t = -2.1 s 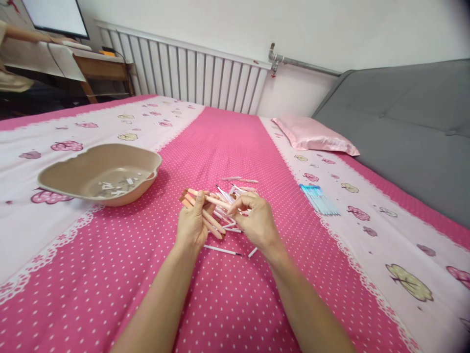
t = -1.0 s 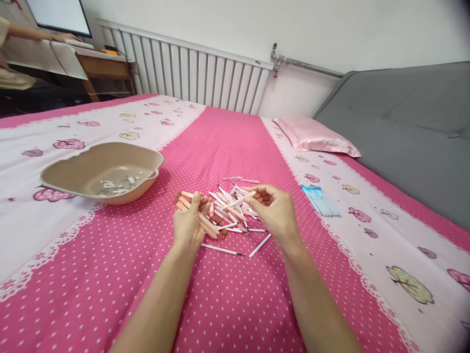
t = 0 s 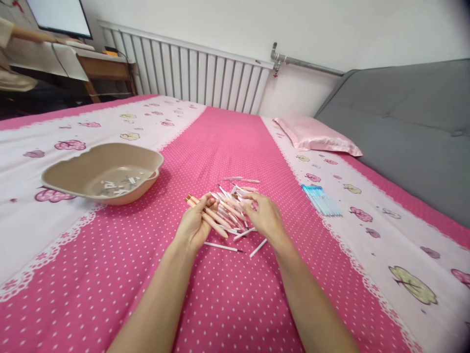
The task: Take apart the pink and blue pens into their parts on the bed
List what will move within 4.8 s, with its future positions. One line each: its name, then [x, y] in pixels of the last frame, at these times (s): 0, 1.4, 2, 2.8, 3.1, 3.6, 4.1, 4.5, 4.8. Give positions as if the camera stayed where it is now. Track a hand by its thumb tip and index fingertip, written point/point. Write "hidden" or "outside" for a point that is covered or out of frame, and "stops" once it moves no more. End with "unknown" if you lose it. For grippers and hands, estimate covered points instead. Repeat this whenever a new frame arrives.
pink pen: [211, 213] [210, 193] [214, 197] [232, 194] [245, 198] hidden hidden hidden hidden
pink pen: [209, 220] [204, 220] [204, 221] [204, 224] [205, 230] [207, 222] [214, 193] stops
left hand: [206, 198]/[209, 196] [212, 190]/[213, 191] [211, 190]/[211, 195] [206, 187]/[206, 197] [222, 199]/[217, 207] [210, 193]/[208, 192] [206, 188]/[212, 182] [214, 192]/[216, 186] [214, 192]/[214, 191]
right hand: [243, 204]/[240, 200] [225, 210]/[227, 208] [223, 212]/[232, 199] [243, 199]/[240, 199] [240, 199]/[240, 194] [228, 217]/[226, 219] [228, 205]/[224, 216] [230, 206]/[227, 218] [227, 210]/[226, 209]

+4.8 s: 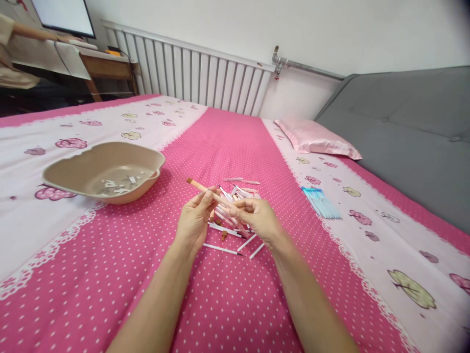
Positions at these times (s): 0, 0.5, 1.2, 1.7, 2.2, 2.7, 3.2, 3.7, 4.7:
pink pen: [212, 194] [214, 199] [234, 198] [246, 202] hidden hidden hidden hidden hidden
bunch of blue pens: [322, 203] [322, 203] [322, 203] [322, 203] [322, 203] [321, 194] [321, 193] [274, 207] hidden
left hand: [216, 192]/[215, 191] [215, 193]/[211, 198] [210, 191]/[210, 196] [232, 213]/[229, 211] [224, 202]/[219, 201] [223, 200]/[218, 200] [221, 200]/[216, 200] [210, 208]/[211, 204] outside
right hand: [228, 211]/[227, 209] [231, 211]/[236, 206] [238, 204]/[237, 198] [247, 205]/[246, 198] [299, 200]/[315, 193] [310, 204]/[331, 203] [317, 207]/[321, 205] [306, 208]/[292, 197] unknown

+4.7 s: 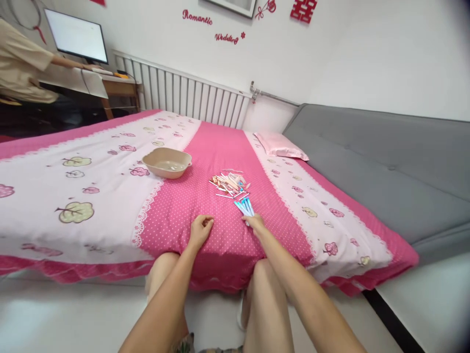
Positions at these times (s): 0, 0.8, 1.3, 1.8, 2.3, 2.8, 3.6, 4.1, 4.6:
bunch of blue pens: hidden [249, 207] [251, 207] [228, 198] [227, 198] [227, 208] stops
blue pen: hidden hidden hidden hidden hidden [220, 196] [223, 187] stops
blue pen: hidden hidden hidden hidden hidden [218, 195] [214, 187] [210, 189] [215, 192]
left hand: [213, 220]/[214, 219] [215, 219]/[215, 217] [216, 218]/[216, 217] [225, 199]/[219, 204] [232, 205]/[221, 203] [222, 198]/[220, 199] [220, 190]/[217, 193] [220, 192]/[214, 196] [220, 193]/[218, 197]

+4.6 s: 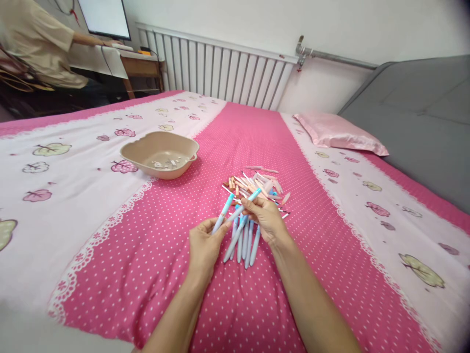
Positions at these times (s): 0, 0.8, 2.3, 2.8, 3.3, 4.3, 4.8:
blue pen: [242, 207] [241, 202] [229, 209] [228, 211] [234, 217] [271, 198] [271, 198]
blue pen: [222, 214] [211, 206] [206, 208] [206, 210] [215, 211] [229, 218] [237, 213]
left hand: [231, 220]/[229, 224] [223, 213]/[224, 212] [217, 212]/[222, 225] [217, 212]/[222, 226] [226, 215]/[226, 233] [236, 225]/[238, 222] [232, 223]/[231, 227]
right hand: [241, 198]/[242, 203] [245, 198]/[246, 191] [256, 190]/[254, 191] [283, 184]/[285, 189] [240, 207]/[237, 207] [234, 207]/[231, 208] [236, 204]/[238, 208]

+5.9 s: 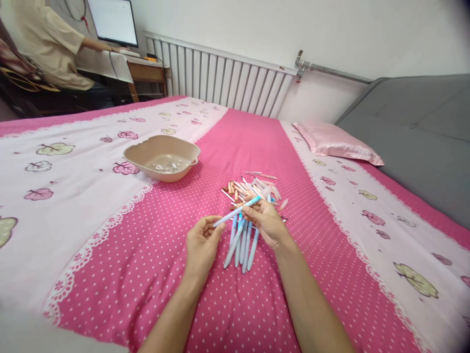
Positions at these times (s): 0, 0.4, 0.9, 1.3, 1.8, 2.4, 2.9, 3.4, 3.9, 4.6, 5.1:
blue pen: [237, 211] [237, 211] [238, 210] [227, 215] [284, 202] [275, 206] stops
blue pen: [235, 243] [235, 243] [235, 243] [235, 243] [235, 243] [236, 236] [231, 216] [233, 218] [237, 215] [238, 210] [237, 209]
left hand: [226, 222]/[223, 222] [221, 218]/[223, 224] [215, 216]/[221, 235] [215, 215]/[221, 238] [228, 226]/[226, 238] [238, 250]/[226, 250] [232, 229]/[230, 235] [230, 229]/[228, 230] [236, 229]/[235, 231] [230, 225]/[220, 221] [216, 219]/[222, 236]
right hand: [243, 207]/[245, 201] [244, 206]/[245, 200] [245, 205]/[248, 199] [239, 213]/[235, 207] [280, 195]/[279, 202] [279, 202]/[282, 199] [229, 215]/[232, 223] [233, 212]/[235, 214] [235, 212]/[237, 215] [243, 203]/[241, 207] [243, 202]/[241, 207]

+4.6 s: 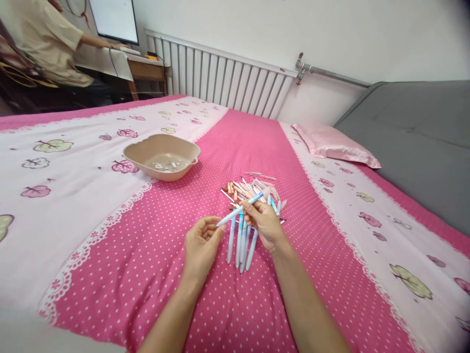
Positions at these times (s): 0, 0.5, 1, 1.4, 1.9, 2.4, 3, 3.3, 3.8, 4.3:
blue pen: [239, 210] [238, 209] [239, 210] [226, 217] [222, 214] [226, 214] [236, 213] [266, 198] [267, 200] hidden
blue pen: [231, 239] [231, 239] [231, 239] [231, 239] [231, 239] [231, 239] [231, 239] [231, 239] [233, 231] [235, 213]
left hand: [229, 225]/[220, 221] [216, 219]/[222, 236] [218, 219]/[223, 237] [213, 216]/[221, 239] [215, 217]/[221, 233] [221, 220]/[221, 230] [232, 227]/[232, 234] [238, 237]/[229, 235] [231, 246]/[229, 244] [234, 232]/[234, 229]
right hand: [243, 203]/[241, 207] [243, 203]/[241, 208] [243, 202]/[239, 207] [258, 194]/[254, 199] [279, 189]/[279, 194] unknown

